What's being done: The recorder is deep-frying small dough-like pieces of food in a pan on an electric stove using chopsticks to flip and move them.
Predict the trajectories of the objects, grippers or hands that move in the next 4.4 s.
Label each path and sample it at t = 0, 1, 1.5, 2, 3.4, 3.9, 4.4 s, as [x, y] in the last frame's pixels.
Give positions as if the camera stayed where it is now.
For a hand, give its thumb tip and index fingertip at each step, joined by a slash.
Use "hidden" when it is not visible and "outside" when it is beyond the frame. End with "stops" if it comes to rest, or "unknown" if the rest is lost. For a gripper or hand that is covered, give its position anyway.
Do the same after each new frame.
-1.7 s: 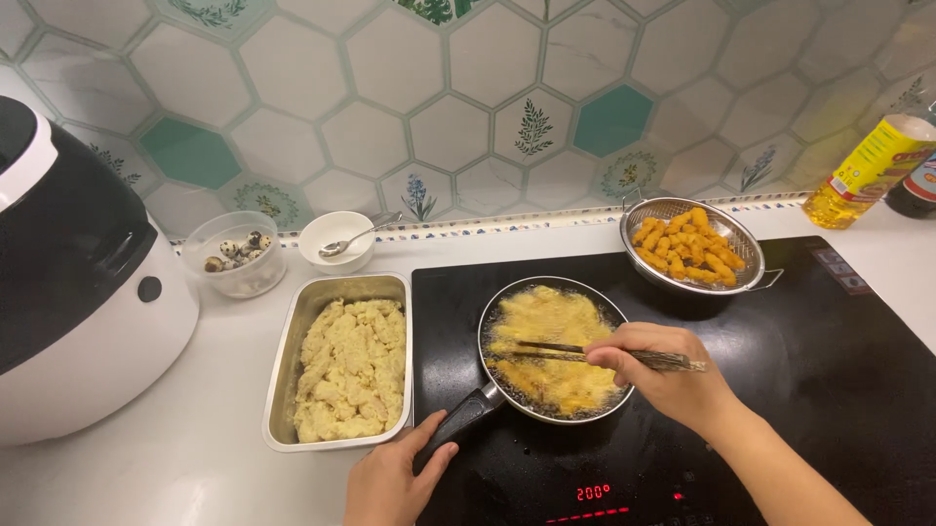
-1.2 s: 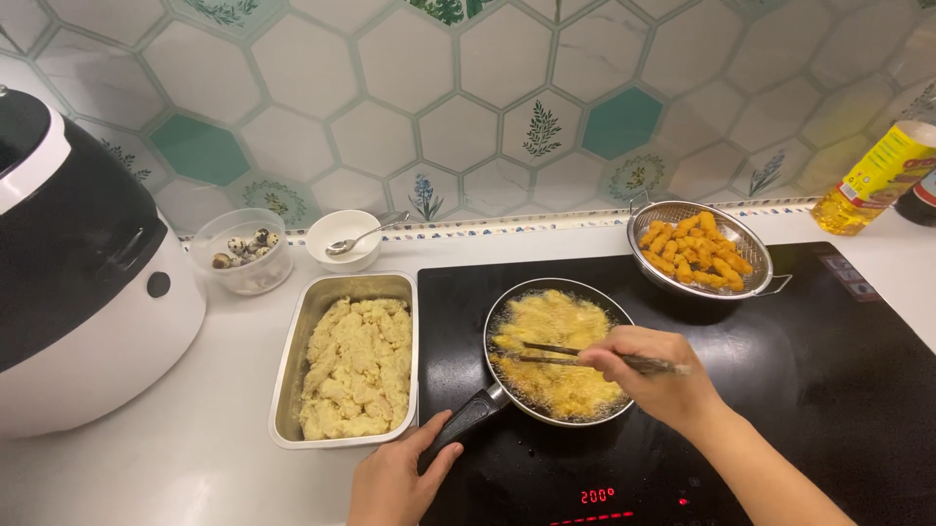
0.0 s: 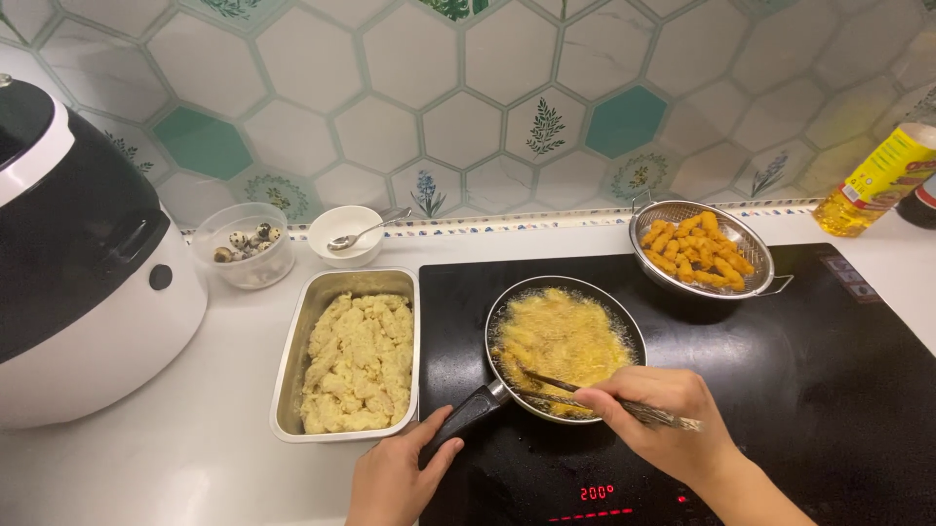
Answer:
pair of dark chopsticks: [608, 403] [675, 384] [651, 375] [664, 381] [761, 314] [777, 197] [814, 224]
golden fried dough piece: [513, 370] [533, 344] [531, 347] [525, 337] [614, 274] [724, 184] hidden
right hand: [587, 393]/[595, 394] [696, 357]/[671, 373] [654, 358]/[643, 363] [689, 366]/[657, 377] [827, 283]/[768, 308] [755, 197]/[764, 197] [829, 196]/[797, 219]

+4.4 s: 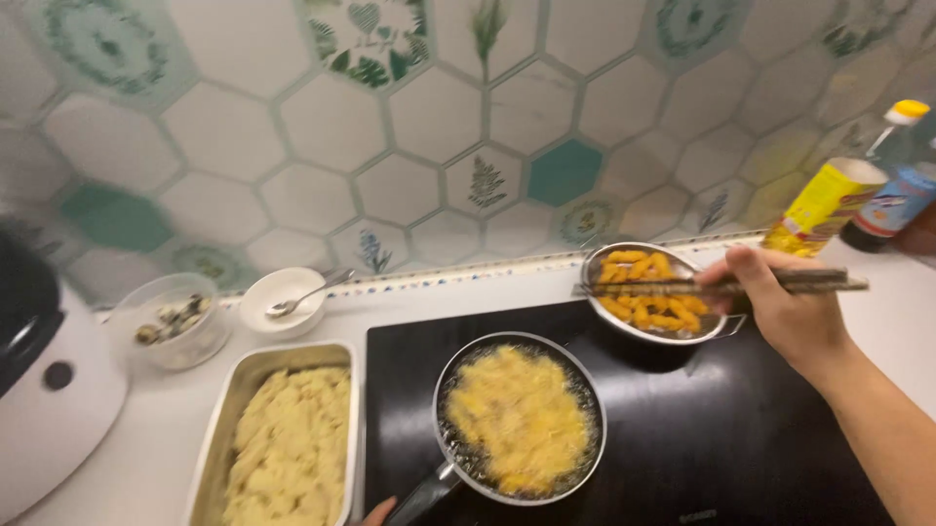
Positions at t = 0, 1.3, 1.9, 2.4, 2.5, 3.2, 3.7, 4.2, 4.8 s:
pair of dark chopsticks: [720, 286] [615, 427] [625, 435] [654, 440] [646, 445] [616, 418] [595, 415] [646, 394] [398, 410]
right hand: [728, 259]/[705, 280] [619, 402]/[603, 414] [623, 405]/[609, 421] [639, 399]/[633, 425] [632, 403]/[629, 431] [615, 385]/[607, 408] [600, 383]/[589, 404] [642, 363]/[633, 383] [390, 402]/[383, 398]

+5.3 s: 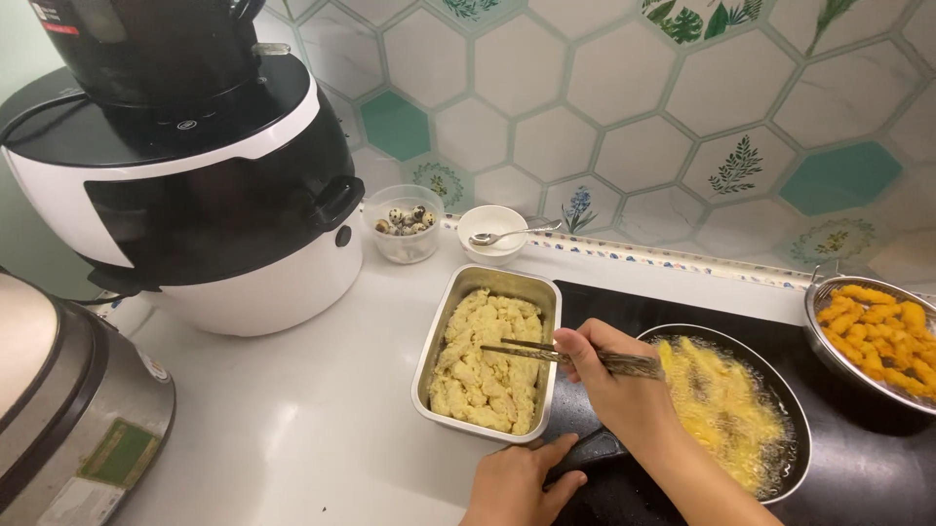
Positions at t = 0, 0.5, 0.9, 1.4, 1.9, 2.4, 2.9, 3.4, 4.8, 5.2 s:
pair of dark chopsticks: [573, 358] [621, 360] [916, 458] [900, 474] outside [915, 478] [918, 436] [612, 387] outside outside
pale battered dough piece: [484, 342] [499, 306] [776, 368] [781, 400] hidden hidden hidden hidden hidden hidden
pale battered dough piece: hidden hidden hidden hidden hidden hidden hidden [524, 408] [795, 466] hidden
right hand: [562, 339]/[565, 360] [637, 342]/[618, 359] [908, 430]/[899, 438] [890, 446]/[875, 448] outside/[929, 463] [930, 436]/[892, 460] outside/[914, 416] [581, 362]/[592, 374] outside/[924, 476] [922, 472]/[904, 481]

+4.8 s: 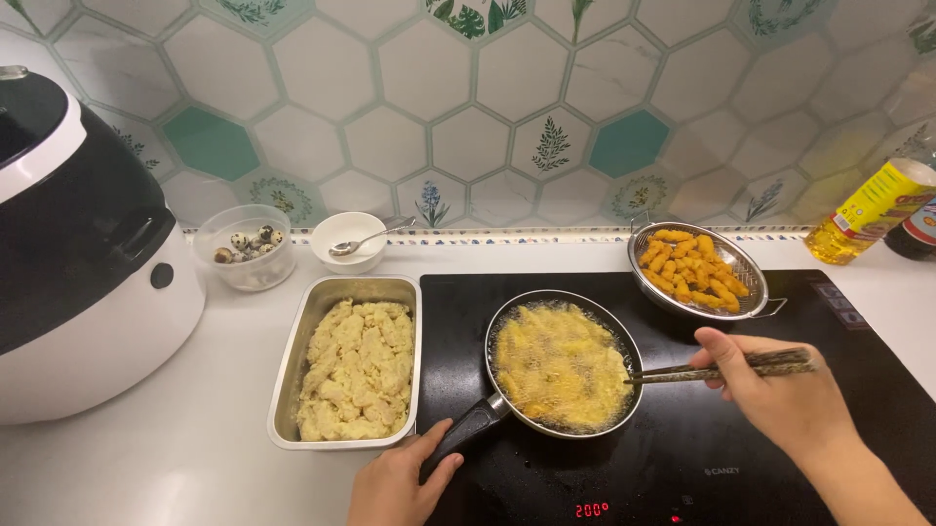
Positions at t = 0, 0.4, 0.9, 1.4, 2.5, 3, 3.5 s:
pair of dark chopsticks: [720, 370] [706, 383] [658, 415] [659, 421] [661, 409] [650, 399] [669, 408]
golden fried dough piece: hidden [542, 411] [549, 411] [540, 409] [542, 403] [520, 393] [525, 401]
right hand: [701, 335]/[699, 356] [692, 354]/[687, 364] [633, 396]/[633, 406] [650, 406]/[637, 410] [645, 408]/[637, 405] [683, 366]/[646, 390] [701, 371]/[661, 401]

